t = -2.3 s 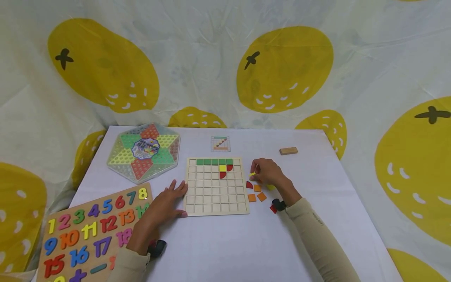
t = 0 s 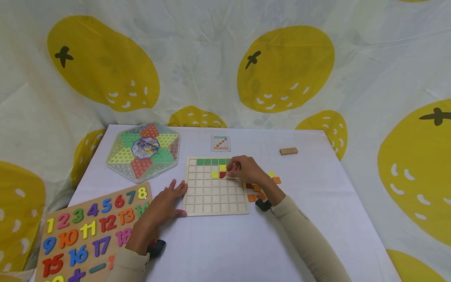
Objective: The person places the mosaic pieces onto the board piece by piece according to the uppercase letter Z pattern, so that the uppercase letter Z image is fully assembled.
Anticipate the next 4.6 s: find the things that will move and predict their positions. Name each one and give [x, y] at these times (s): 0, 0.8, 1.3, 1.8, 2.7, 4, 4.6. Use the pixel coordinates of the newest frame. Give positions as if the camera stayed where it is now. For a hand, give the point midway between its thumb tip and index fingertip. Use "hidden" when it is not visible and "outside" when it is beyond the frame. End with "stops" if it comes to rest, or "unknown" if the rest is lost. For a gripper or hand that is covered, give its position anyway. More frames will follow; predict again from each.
red quarter-circle tile: [249, 186] [249, 184] [245, 182] [223, 183] [214, 183] stops
right hand: [231, 173] [252, 186] [247, 182] [229, 183] [220, 182] [273, 172] [276, 174]

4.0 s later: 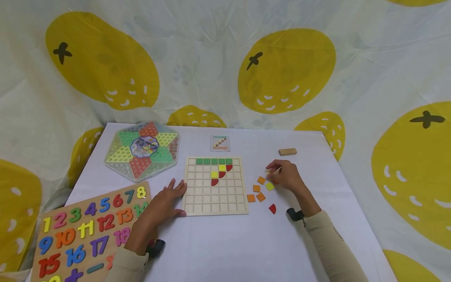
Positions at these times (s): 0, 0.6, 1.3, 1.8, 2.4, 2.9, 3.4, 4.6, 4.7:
yellow square tile: [269, 173] [271, 173] [254, 172] [225, 177] [208, 180] stops
right hand: [272, 173] [275, 174] [260, 171] [231, 176] [214, 181] [213, 182] [233, 175] [273, 187] [273, 187]

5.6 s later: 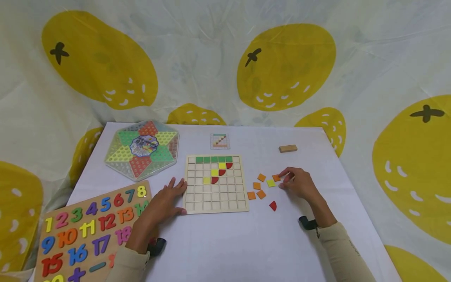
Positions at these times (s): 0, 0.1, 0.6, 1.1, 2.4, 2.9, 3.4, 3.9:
red quarter-circle tile: [273, 206] [273, 206] [273, 206] [269, 202] [208, 188] stops
right hand: [285, 181] [285, 182] [278, 206] [273, 205] [214, 187] [211, 188] [219, 187] [250, 179]

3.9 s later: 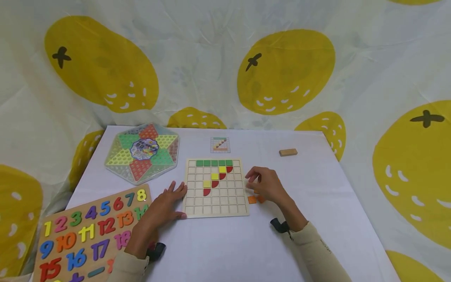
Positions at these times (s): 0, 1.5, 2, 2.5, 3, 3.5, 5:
yellow square tile: hidden [264, 188] [243, 188] [221, 189] [201, 192] stops
right hand: [251, 183] [272, 189] [250, 187] [226, 188] [207, 191] [203, 193] [266, 180]

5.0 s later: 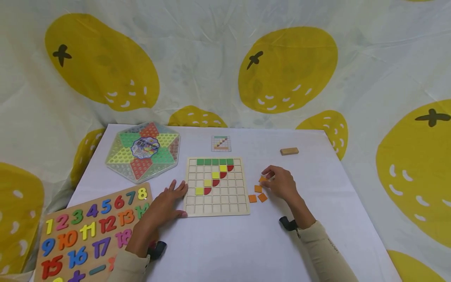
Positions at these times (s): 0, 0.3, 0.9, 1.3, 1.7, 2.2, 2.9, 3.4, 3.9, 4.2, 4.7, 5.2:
orange square tile: [263, 180] [262, 181] [257, 179] [240, 183] [222, 190] [202, 200] stops
orange square tile: [258, 189] [258, 189] [258, 189] [258, 189] [258, 189] [258, 189] [258, 189] [258, 189] [258, 189] [258, 188] [255, 189] [234, 193]
right hand: [267, 179] [267, 182] [261, 179] [245, 183] [226, 190] [208, 199] [204, 200] [225, 197] [260, 189] [264, 191] [260, 189] [239, 193]

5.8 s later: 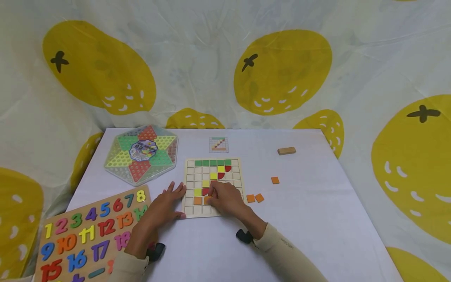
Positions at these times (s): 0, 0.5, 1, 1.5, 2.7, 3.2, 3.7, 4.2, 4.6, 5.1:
orange square tile: [251, 198] [251, 198] [251, 198] [251, 198] [237, 196] [218, 199] stops
right hand: [212, 200] [210, 200] [229, 195] [254, 194] [242, 196] [223, 200] [219, 201] [221, 200] [235, 198] [263, 197]

